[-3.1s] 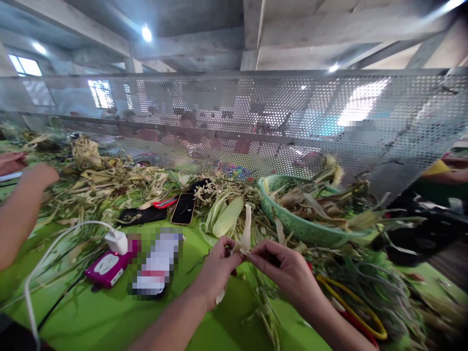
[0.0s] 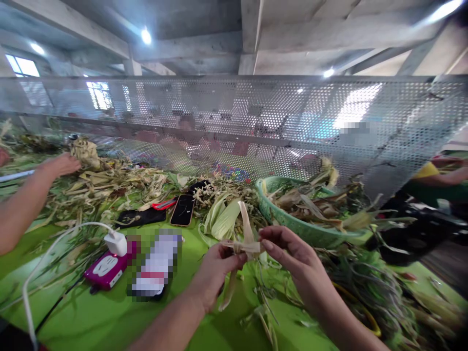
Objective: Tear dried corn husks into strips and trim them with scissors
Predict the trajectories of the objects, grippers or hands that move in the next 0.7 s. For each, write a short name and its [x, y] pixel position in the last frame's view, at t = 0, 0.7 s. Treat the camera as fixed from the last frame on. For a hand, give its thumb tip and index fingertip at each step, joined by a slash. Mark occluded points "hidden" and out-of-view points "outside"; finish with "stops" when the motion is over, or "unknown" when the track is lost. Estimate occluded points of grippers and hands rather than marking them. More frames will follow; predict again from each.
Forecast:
knotted pale corn husk strips: [245, 249] [249, 259]
left hand: [250, 256]/[245, 251] [249, 262]/[247, 260]
right hand: [264, 242]/[262, 237] [257, 251]/[262, 254]

